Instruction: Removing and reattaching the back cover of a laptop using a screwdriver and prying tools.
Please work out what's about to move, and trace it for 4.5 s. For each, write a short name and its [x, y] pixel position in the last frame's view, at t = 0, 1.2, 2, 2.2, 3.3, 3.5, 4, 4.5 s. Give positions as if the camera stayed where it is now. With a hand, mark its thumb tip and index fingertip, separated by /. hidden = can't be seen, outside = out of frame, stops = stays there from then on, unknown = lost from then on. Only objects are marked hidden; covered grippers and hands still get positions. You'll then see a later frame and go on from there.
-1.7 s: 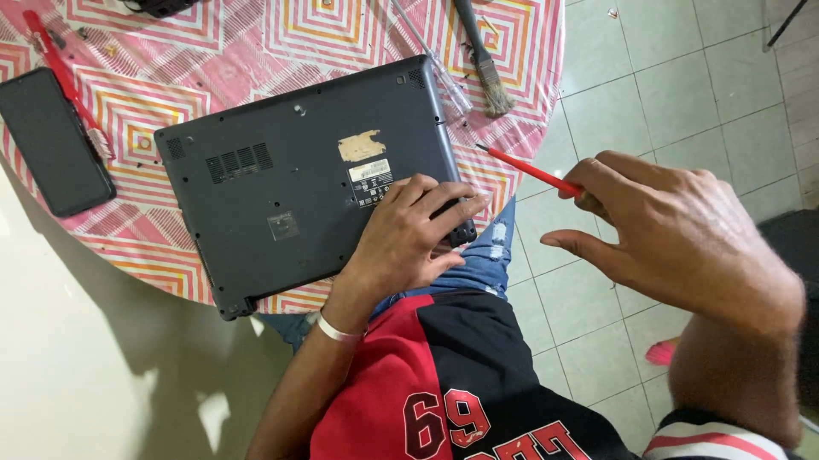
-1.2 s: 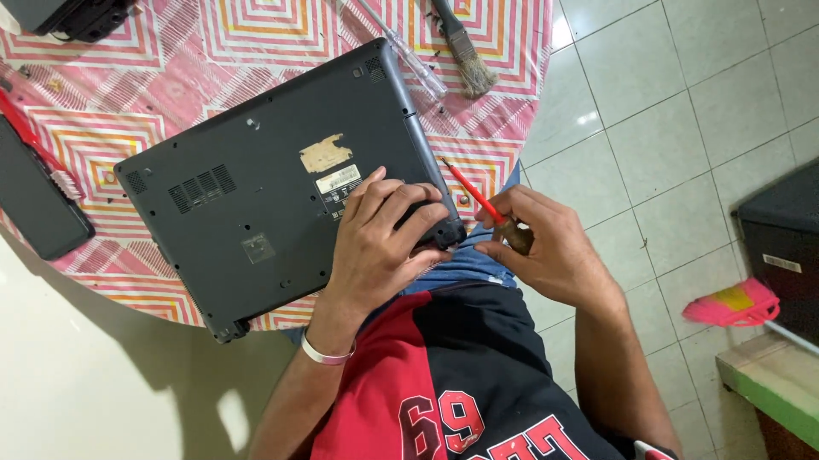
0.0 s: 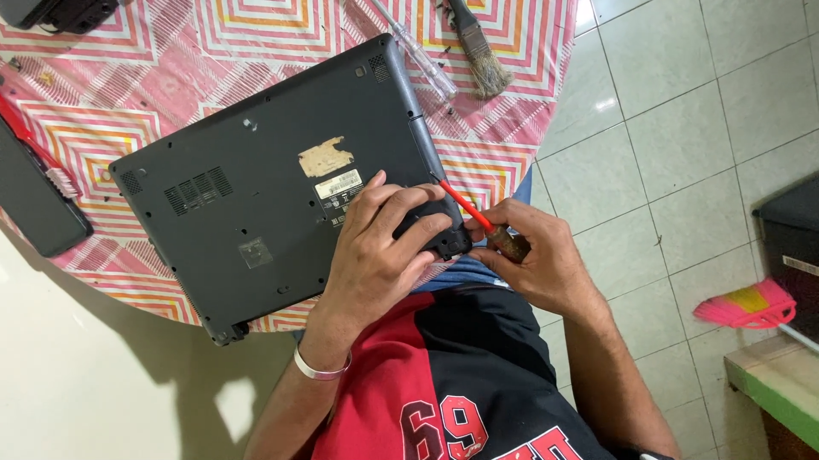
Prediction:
red screwdriver: [493, 230] [509, 255] [506, 246] [497, 240] [527, 163] [503, 107] [481, 55] [464, 36]
left hand: [436, 251]/[447, 219] [448, 287]/[435, 254] [452, 262]/[441, 241] [448, 255]/[441, 231] [452, 262]/[443, 224] [443, 250]/[438, 230] [420, 233]/[437, 218] [414, 225]/[425, 218]
right hand: [468, 251]/[471, 224] [495, 289]/[489, 252] [494, 275]/[481, 239] [484, 268]/[479, 241] [492, 185]/[497, 164] [488, 111]/[489, 104] [459, 61]/[478, 44] [447, 50]/[464, 18]

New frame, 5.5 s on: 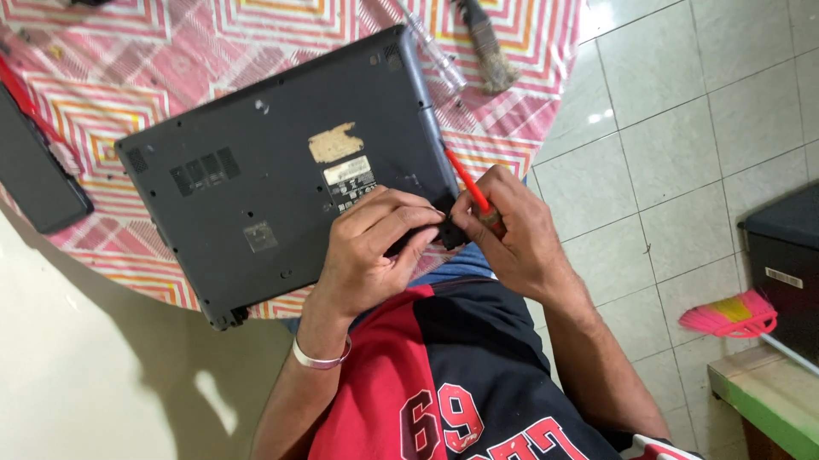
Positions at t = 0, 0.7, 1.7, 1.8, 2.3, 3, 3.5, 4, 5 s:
red screwdriver: [485, 210] [513, 101] [530, 105] [531, 102] [534, 97] [524, 91] [527, 98] [547, 116] [502, 182]
left hand: [435, 225]/[443, 221] [431, 59]/[432, 33] outside/[454, 1] [457, 1]/outside [357, 58]/[361, 58] [427, 43]/[448, 43] [436, 58]/[444, 57] [269, 126]/[251, 129] [445, 242]/[444, 241]
right hand: [451, 214]/[454, 210] [490, 103]/[500, 94] [508, 102]/[513, 90] [509, 103]/[512, 89] [503, 101]/[512, 81] [499, 102]/[508, 78] [511, 109]/[503, 92] [519, 142]/[519, 94] [506, 213]/[522, 173]

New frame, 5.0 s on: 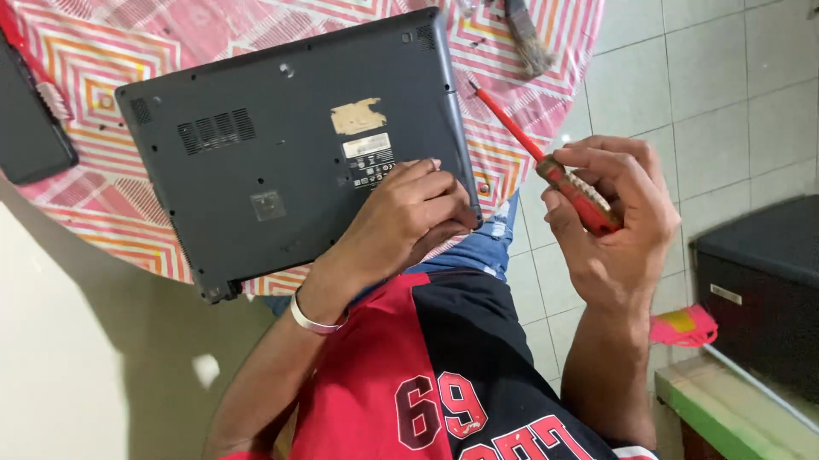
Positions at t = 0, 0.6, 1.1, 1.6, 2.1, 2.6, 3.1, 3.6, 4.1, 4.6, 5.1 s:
black laptop: [299, 148] [294, 146] [293, 147] [294, 149] [297, 149] [298, 150] [299, 151] [305, 148] [304, 144] [312, 145] [318, 143]
red screwdriver: [544, 164] [594, 196] [587, 225] [530, 249] [516, 257] [514, 256] [496, 255] [490, 260] [507, 248] [487, 267] [474, 262]
left hand: [473, 222]/[471, 222] [472, 223]/[467, 221] [466, 226]/[462, 220] [453, 226]/[455, 217] [456, 235]/[455, 216] [457, 234]/[456, 214] [444, 217]/[466, 222] [433, 220]/[463, 224] [430, 222]/[459, 224] stops
right hand: [548, 192]/[561, 157] [610, 207]/[663, 181] [605, 246]/[655, 212] [540, 271]/[562, 248] [525, 273]/[551, 251] [524, 275]/[551, 251] [529, 306]/[523, 224] [531, 289]/[524, 260] [544, 250]/[539, 217] [535, 289]/[510, 234] [482, 273]/[503, 237]

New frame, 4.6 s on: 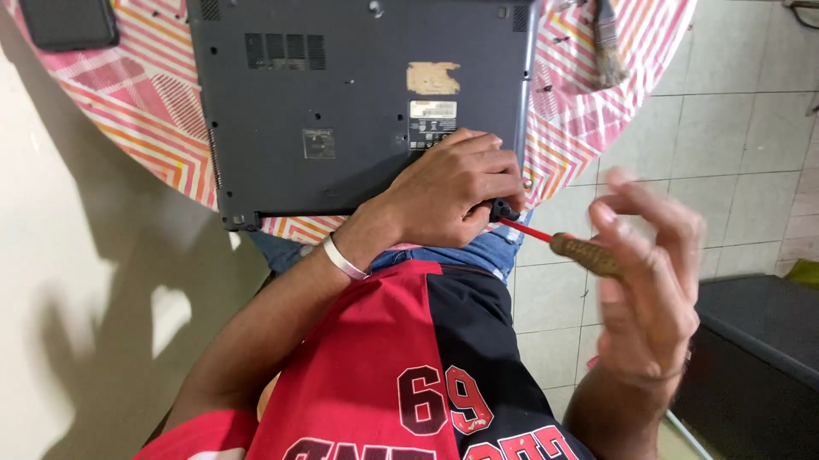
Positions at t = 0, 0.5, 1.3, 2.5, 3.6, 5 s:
red screwdriver: [563, 245] [548, 239] [547, 244] [538, 240] [557, 241] [577, 249]
left hand: [481, 202]/[513, 207] [477, 200]/[514, 211] [476, 205]/[513, 217] [473, 204]/[506, 211] [501, 199]/[529, 206] [498, 208]/[532, 211]
right hand: [612, 275]/[599, 217] [554, 251]/[587, 220] [613, 275]/[599, 208] [525, 248]/[578, 231] [584, 256]/[599, 229] [659, 294]/[580, 226]

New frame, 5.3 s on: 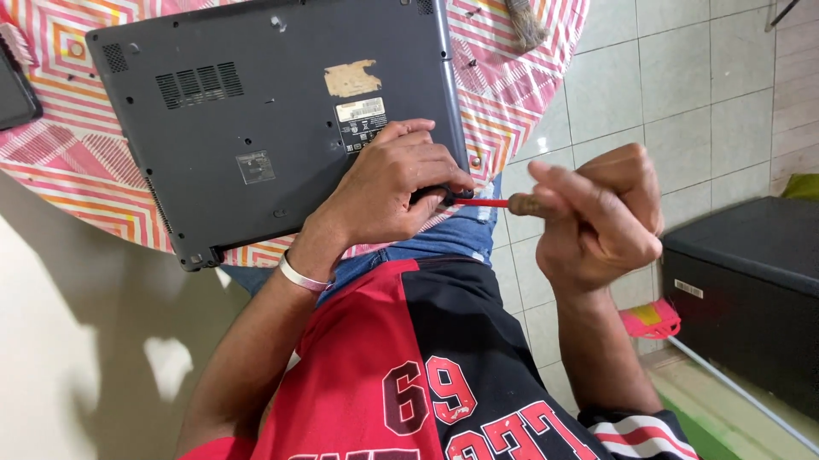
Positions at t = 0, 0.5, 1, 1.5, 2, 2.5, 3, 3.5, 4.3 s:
red screwdriver: [521, 204] [508, 216] [487, 221] [505, 212] [490, 212] [500, 225] [505, 212] [494, 222] [497, 220]
left hand: [441, 189]/[473, 189] [439, 193]/[473, 189] [465, 210]/[472, 202] [460, 207]/[479, 197] [460, 206]/[477, 199] [439, 196]/[473, 197] [444, 191]/[472, 194] [436, 194]/[472, 196] [459, 203]/[456, 208]
right hand: [538, 186]/[546, 166] [509, 202]/[524, 191] [474, 256]/[482, 186] [510, 191]/[545, 195] [470, 231]/[500, 195] [511, 227]/[539, 190] [552, 225]/[527, 210] [535, 259]/[512, 191] [506, 259]/[481, 199]

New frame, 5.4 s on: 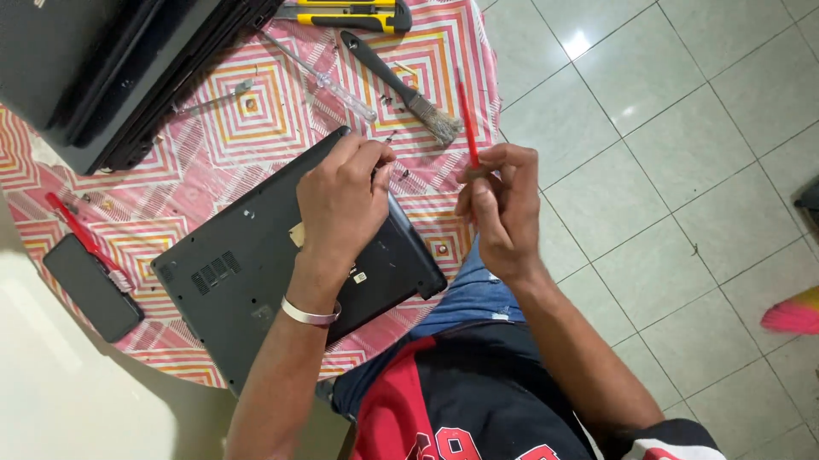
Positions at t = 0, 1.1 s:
red screwdriver: [475, 164] [454, 179]
left hand: [388, 162]/[394, 153] [317, 208]/[316, 211]
right hand: [487, 182]/[488, 159] [463, 192]/[465, 176]

